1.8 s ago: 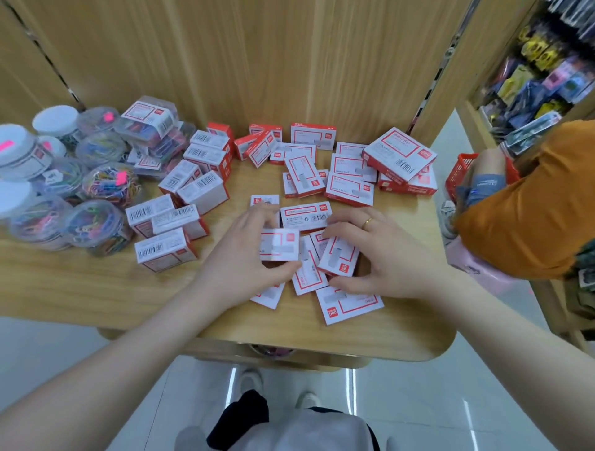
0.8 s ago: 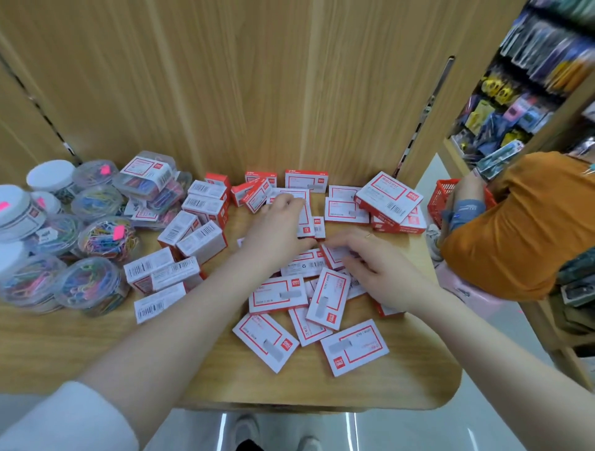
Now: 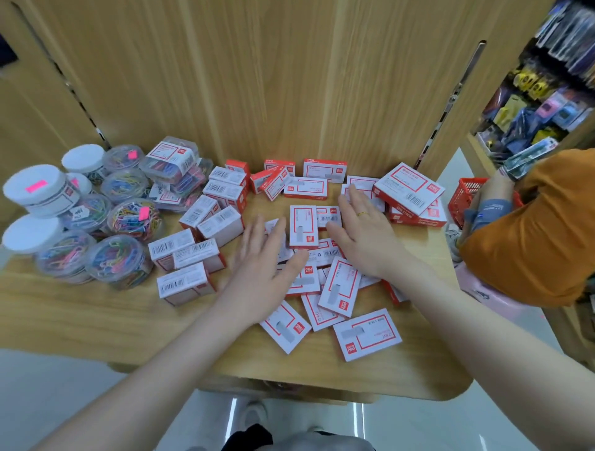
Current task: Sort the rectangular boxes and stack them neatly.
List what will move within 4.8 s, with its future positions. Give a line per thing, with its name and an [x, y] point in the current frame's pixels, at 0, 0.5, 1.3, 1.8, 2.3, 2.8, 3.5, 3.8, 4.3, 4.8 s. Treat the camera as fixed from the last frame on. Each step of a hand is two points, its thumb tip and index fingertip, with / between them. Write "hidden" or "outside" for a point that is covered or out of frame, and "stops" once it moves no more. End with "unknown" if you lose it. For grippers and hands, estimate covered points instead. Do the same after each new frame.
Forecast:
flat red and white box: [285, 325] [285, 334] [334, 328] [326, 324] stops
flat red and white box: [367, 334] [363, 337] [361, 306] [363, 310] stops
flat red and white box: [340, 286] [340, 292] [355, 274] [366, 283] stops
flat red and white box: [302, 279] [300, 282] [321, 275] [316, 275] [316, 275] [316, 275] [316, 275] [316, 275] [316, 275] [326, 273]
flat red and white box: [397, 292] [376, 279] [370, 258] hidden hidden hidden hidden hidden hidden hidden
small red staple box: [237, 166] [237, 166] [237, 166] [237, 166] [243, 164] [279, 161] [266, 162] stops
left hand: [307, 247]/[283, 212] [300, 286]/[276, 233] [322, 274]/[290, 240] [260, 236]/[263, 224] [190, 179]/[201, 170] [217, 176]/[230, 167] [240, 188]/[239, 162] [193, 165]/[215, 156] [207, 249]/[236, 223] [296, 256]/[287, 221]
right hand: [329, 220]/[341, 191] [355, 342]/[353, 239] [355, 280]/[365, 224] [326, 237]/[317, 226] [236, 160]/[247, 165] [297, 151]/[297, 148] [305, 169]/[291, 171] [330, 190]/[308, 182] [361, 259]/[386, 252] [365, 267]/[396, 256]

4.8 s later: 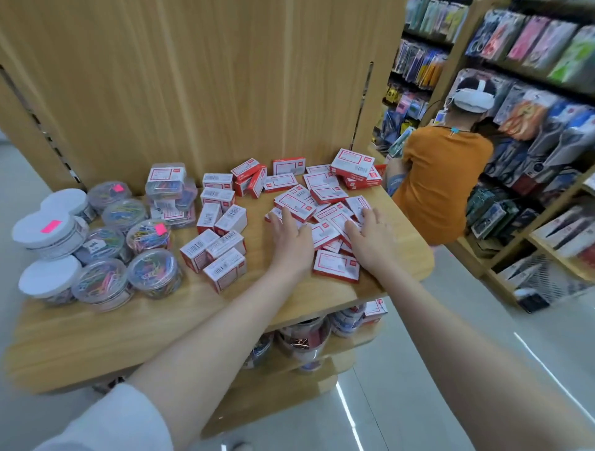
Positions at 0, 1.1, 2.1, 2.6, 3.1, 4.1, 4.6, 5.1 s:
white-lidded jar with pink sticker: [48, 233] [48, 233] [36, 182] [43, 186] [39, 183] stops
white-lidded jar with pink sticker: hidden [96, 241] [96, 241] [96, 241] [87, 233] [78, 231] [87, 247] [85, 247]
jar with plain white lid: [51, 280] [51, 280] [51, 280] [51, 280] [51, 280] [22, 223] [65, 216] [68, 214]
left hand: [303, 222]/[284, 203] [10, 236]/[30, 225] [66, 214]/[67, 193] [67, 206]/[63, 187] [67, 206]/[68, 187] [72, 249]/[57, 199] [56, 242]/[52, 217] [57, 239]/[54, 217]
right hand: [347, 220]/[362, 209] [133, 215]/[125, 215] [42, 199]/[61, 176] [53, 205]/[71, 185] [51, 243]/[73, 217] outside/[33, 215] [58, 243]/[68, 198] [63, 236]/[78, 195]

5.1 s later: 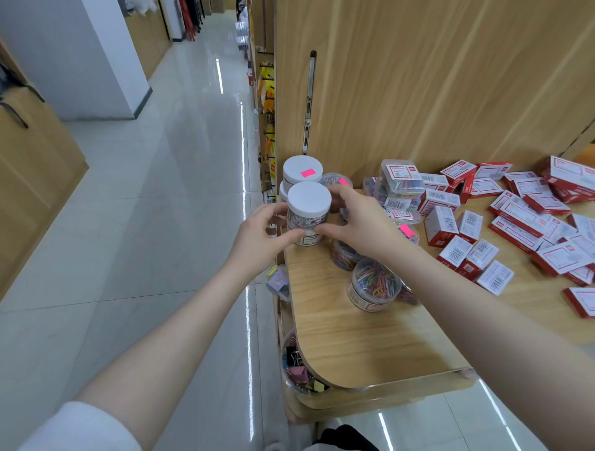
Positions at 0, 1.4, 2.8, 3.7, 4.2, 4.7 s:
white-lidded jar with pink sticker: [307, 237] [306, 234] [306, 230] [320, 229] stops
paper clip tub with white label: [346, 255] [346, 255] [346, 255] [340, 250] [334, 247] [360, 206]
paper clip tub with pink sticker: [405, 234] [405, 234] [405, 234] [399, 239] [395, 224] [411, 164]
left hand: [302, 229]/[292, 206] [274, 199]/[271, 181] [326, 233]/[295, 180] [342, 270]/[336, 240] [352, 270]/[328, 223] [357, 237]/[346, 199]
right hand: [314, 227]/[321, 186] [337, 194]/[339, 180] [351, 221]/[345, 198] [384, 244]/[367, 221] [390, 215]/[382, 202] [420, 156]/[393, 157]

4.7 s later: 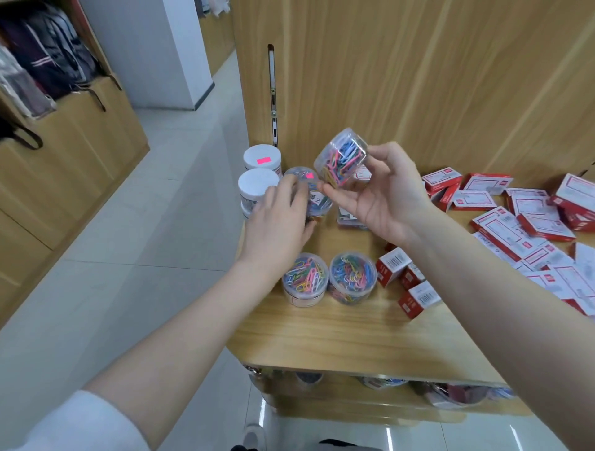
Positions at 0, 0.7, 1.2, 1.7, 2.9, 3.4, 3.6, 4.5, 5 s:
white-lidded jar with pink sticker: [249, 209] [257, 216] stops
paper clip tub with white label: [316, 200] [299, 188] stops
paper clip tub with pink sticker: [340, 158] [314, 151] [306, 158] [300, 160] stops
round tub of pastel paper clips: [304, 279] [304, 279] [304, 279] [304, 279] [306, 276] [291, 242] [288, 245] [299, 247] [303, 254]
round tub of bluish paper clips: [352, 277] [352, 277] [352, 277] [352, 277] [353, 276] [317, 228] [305, 222] stops
left hand: [308, 229]/[300, 190] [287, 209]/[242, 153] [281, 210]/[253, 159] [280, 217]/[256, 161] [306, 299]/[311, 252] [298, 263]/[281, 225] [298, 261]/[282, 220] [297, 252]/[292, 218] [313, 198]/[316, 190]
right hand: [357, 152]/[337, 151] [301, 159]/[321, 146] [266, 195]/[323, 148] [279, 209]/[327, 152] [341, 303]/[328, 251] [303, 252]/[316, 213] [287, 244]/[302, 212] [289, 253]/[329, 204] [358, 207]/[361, 155]

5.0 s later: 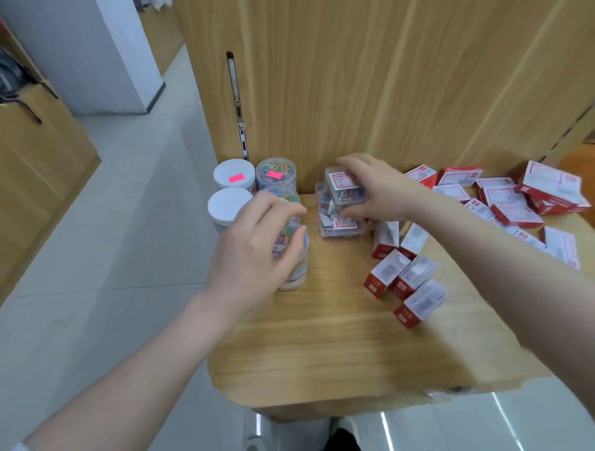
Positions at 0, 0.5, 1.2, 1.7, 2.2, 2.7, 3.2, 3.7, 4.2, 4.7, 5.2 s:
clear rectangular paper clip cases: [345, 187] [382, 159] [377, 173] [401, 156] [392, 162] [354, 171] [339, 172] [334, 169] stops
clear rectangular paper clip cases: [340, 223] [347, 210] [359, 201] [348, 190] [339, 197] [329, 207] [329, 207] [329, 207] [326, 208] [321, 206] [321, 207]
left hand: [298, 222]/[300, 211] [341, 237]/[343, 208] [365, 220]/[343, 175] [346, 203]/[326, 173] [335, 215]/[325, 185] [333, 187]/[318, 146] [346, 184]/[326, 151] [332, 182]/[335, 141] [336, 188]/[321, 150] [324, 179]/[320, 149] [327, 184]/[335, 148]
right hand: [341, 216]/[337, 161] [380, 179]/[370, 137] [375, 195]/[371, 145] [401, 180]/[401, 127] [392, 185]/[388, 136] [358, 195]/[341, 146] [346, 208]/[345, 140] [345, 206]/[350, 156] [319, 210]/[339, 189] [330, 189]/[336, 171] [326, 177]/[331, 170]

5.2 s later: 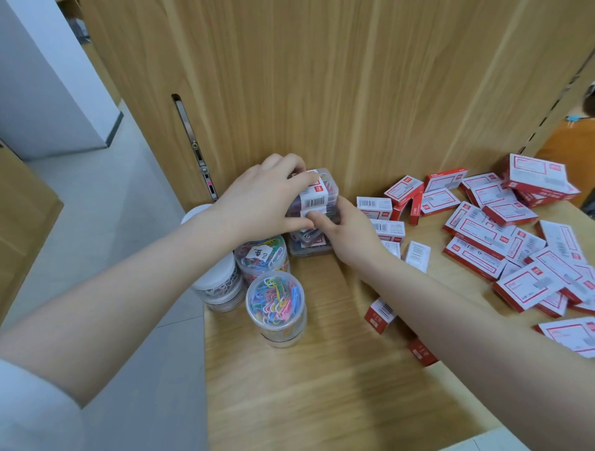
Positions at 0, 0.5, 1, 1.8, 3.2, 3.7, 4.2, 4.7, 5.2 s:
left hand: [311, 217]/[313, 175] [311, 230]/[310, 175] [298, 219]/[309, 173] [293, 214]/[310, 171] [288, 212]/[303, 175] stops
right hand: [309, 208]/[313, 198] [310, 231]/[330, 214] [308, 235]/[321, 204] [309, 229]/[318, 206] [295, 228]/[309, 204] [320, 210]/[314, 181] [321, 231]/[327, 209] [315, 221]/[329, 208] [324, 207]/[321, 185]

